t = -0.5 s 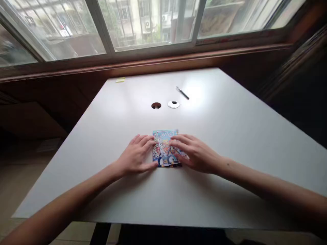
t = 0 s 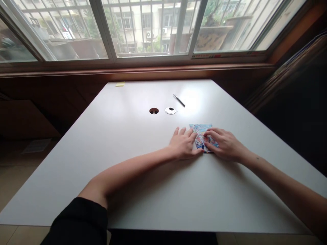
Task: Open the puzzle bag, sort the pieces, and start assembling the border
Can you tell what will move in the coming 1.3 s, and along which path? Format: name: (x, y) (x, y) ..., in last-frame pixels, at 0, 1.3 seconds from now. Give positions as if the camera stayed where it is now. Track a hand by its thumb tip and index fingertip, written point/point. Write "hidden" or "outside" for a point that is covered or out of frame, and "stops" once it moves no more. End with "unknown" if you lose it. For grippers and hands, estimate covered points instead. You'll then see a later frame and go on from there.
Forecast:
colorful picture sheet: (203, 137) (215, 135)
left hand: (204, 151)/(196, 136) (162, 180)/(162, 158)
right hand: (205, 143)/(204, 138) (178, 169)/(171, 152)

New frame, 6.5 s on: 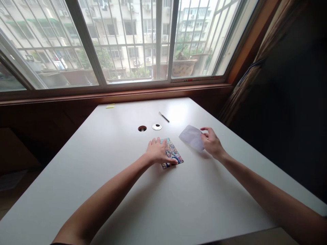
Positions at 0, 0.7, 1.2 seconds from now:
colorful picture sheet: (192, 137) (176, 141) (176, 141)
small jigsaw puzzle pieces: (171, 153) (147, 160) (138, 164)
left hand: (179, 163)/(166, 140) (148, 164)/(147, 146) (143, 145)/(148, 144)
right hand: (201, 133)/(200, 130) (154, 150)/(153, 143) (147, 145)/(148, 147)

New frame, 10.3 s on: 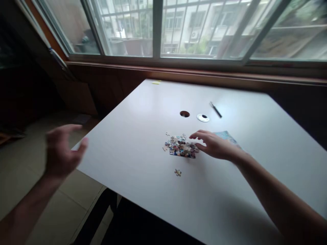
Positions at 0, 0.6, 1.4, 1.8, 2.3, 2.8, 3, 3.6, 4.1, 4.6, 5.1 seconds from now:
small jigsaw puzzle pieces: (181, 146) (185, 145) (185, 140) (183, 142) (189, 145) (185, 147) (184, 147) (183, 146) (183, 147) (181, 146) (185, 146)
left hand: (108, 138)/(109, 128) (181, 149)/(185, 139) (180, 135)/(185, 130) (180, 132)/(180, 131) (185, 148)/(187, 149) (187, 142)/(188, 142) (188, 139)/(191, 136) (191, 134)/(188, 130) (181, 142)/(183, 142) (176, 134)/(180, 133) (168, 144)/(168, 147)
right hand: (196, 144)/(190, 140) (188, 152)/(189, 145) (196, 140)/(191, 139) (201, 142)/(196, 141) (200, 147)/(199, 146) (188, 146)/(187, 147) (191, 139)/(190, 144) (191, 138)/(191, 134) (196, 148)/(196, 147) (203, 141)/(197, 141) (204, 160)/(204, 153)

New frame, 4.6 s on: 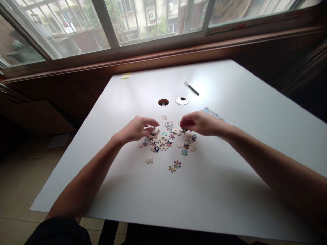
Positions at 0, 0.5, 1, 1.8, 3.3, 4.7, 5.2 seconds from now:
small jigsaw puzzle pieces: (167, 140) (169, 139) (167, 138) (167, 142) (167, 144) (160, 144) (157, 144)
left hand: (156, 131)/(161, 128) (152, 144)/(152, 148) (152, 139)/(152, 128) (151, 129)/(152, 123) (154, 161)/(161, 137) (154, 131)/(156, 126) (151, 141)/(154, 126)
right hand: (186, 127)/(181, 129) (192, 146)/(190, 139) (180, 130)/(178, 124) (175, 130)/(172, 129) (181, 155)/(179, 144) (182, 134)/(177, 133) (180, 151)/(174, 142)

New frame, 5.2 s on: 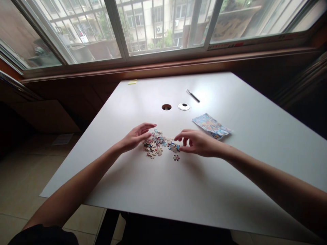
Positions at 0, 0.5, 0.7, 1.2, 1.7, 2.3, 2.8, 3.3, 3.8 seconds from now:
colorful picture sheet: (212, 127) (212, 127) (212, 127) (212, 127) (212, 127) (209, 125) (205, 119) (207, 122) (190, 127)
small jigsaw puzzle pieces: (159, 144) (162, 139) (162, 140) (158, 142) (158, 141) (173, 137) (158, 134) (156, 133) (142, 133)
left hand: (153, 140)/(157, 127) (159, 145)/(163, 137) (155, 137)/(157, 134) (148, 130)/(153, 121) (154, 163)/(154, 129) (179, 148)/(181, 135) (157, 140)/(161, 131) (170, 145)/(172, 135) (158, 139)/(156, 126)
right hand: (179, 151)/(174, 143) (169, 144)/(166, 144) (173, 138)/(169, 138) (173, 138)/(169, 135) (172, 147)/(166, 140) (213, 134)/(213, 126) (215, 121)/(212, 115) (219, 117)/(214, 117) (201, 122)/(201, 122)

